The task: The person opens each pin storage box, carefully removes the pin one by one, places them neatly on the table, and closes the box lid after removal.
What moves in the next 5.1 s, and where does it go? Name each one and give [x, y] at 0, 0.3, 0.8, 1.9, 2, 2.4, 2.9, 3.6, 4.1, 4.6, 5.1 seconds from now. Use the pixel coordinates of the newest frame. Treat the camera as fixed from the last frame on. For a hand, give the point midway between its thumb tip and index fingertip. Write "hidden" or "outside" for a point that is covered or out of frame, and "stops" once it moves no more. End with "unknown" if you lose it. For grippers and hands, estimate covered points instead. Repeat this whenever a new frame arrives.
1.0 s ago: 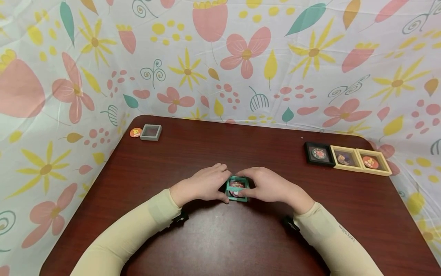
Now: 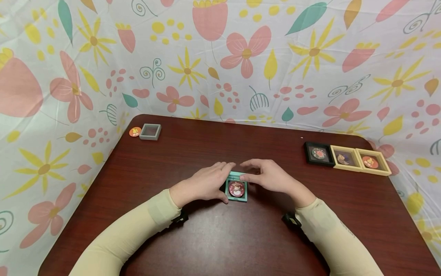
left hand: [239, 184] [240, 181] [241, 180] [241, 180] [241, 180] [241, 180] [236, 167] [241, 188] [242, 194] stops
right hand: [248, 172] [249, 170] [250, 166] [251, 185] stops

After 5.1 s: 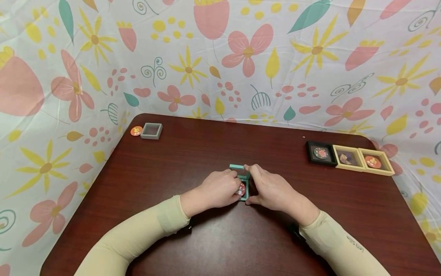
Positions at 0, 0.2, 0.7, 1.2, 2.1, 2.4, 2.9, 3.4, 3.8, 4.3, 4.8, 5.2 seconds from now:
round red and white pin: [240, 189] [241, 189] [239, 189] [221, 162] [181, 134] [176, 132] [171, 133] [171, 134] [170, 134] stops
left hand: [243, 191] [243, 191] [241, 191] [231, 163] [190, 136] [182, 136] [178, 136] [178, 136] [187, 133] [213, 140] [234, 156] [237, 168]

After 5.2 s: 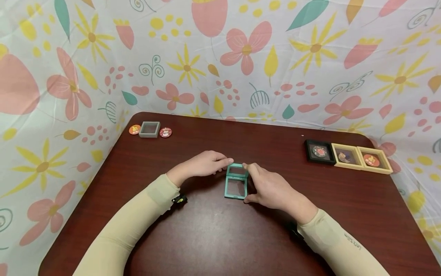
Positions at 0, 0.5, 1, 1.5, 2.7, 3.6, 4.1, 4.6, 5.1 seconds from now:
left hand: [235, 166] [237, 170] [239, 176] [238, 185] [235, 190] stops
right hand: [251, 184] [251, 184] [250, 183] [250, 186] [248, 190] [248, 188] [253, 180] [295, 148] [318, 147]

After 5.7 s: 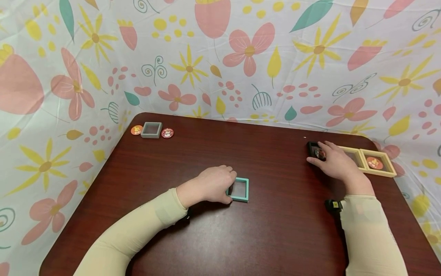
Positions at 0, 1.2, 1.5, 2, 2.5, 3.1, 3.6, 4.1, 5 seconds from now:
teal hinged pin box: [239, 189] [214, 152] [197, 137] [187, 133] stops
black hinged pin box: [318, 152] [318, 152] [318, 152] [318, 152] [318, 152] [320, 153] [315, 154] [289, 156] [241, 178]
round dark pin with red flower design: [320, 153] [320, 153] [320, 153] [320, 153] [320, 153] [320, 154] [315, 156] [290, 158] [244, 177]
left hand: [236, 192] [216, 155] [200, 139] [191, 135] stops

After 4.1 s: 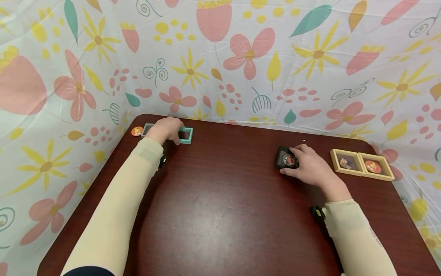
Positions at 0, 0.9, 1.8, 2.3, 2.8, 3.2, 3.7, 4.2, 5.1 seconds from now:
black hinged pin box: [288, 159] [242, 178] [237, 187] stops
round dark pin with red flower design: [289, 160] [243, 179] [238, 188] stops
left hand: [188, 136] [188, 136] [189, 136] [189, 134] [210, 143] [222, 167] [237, 186] [236, 187] [236, 192]
right hand: [293, 160] [248, 179] [245, 187] [246, 187] [246, 187] [247, 187] [248, 187] stops

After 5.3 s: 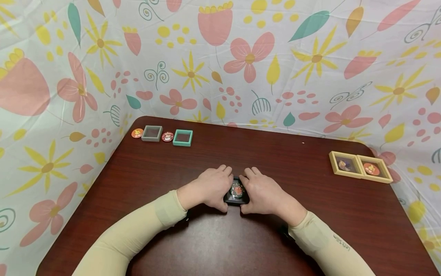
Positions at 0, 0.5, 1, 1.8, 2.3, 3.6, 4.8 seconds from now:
left hand: [236, 194] [235, 194] [235, 189] [239, 184] [239, 183] [238, 182] [238, 165]
right hand: [248, 192] [248, 192] [249, 187] [252, 173] [253, 167] [256, 181] [255, 185]

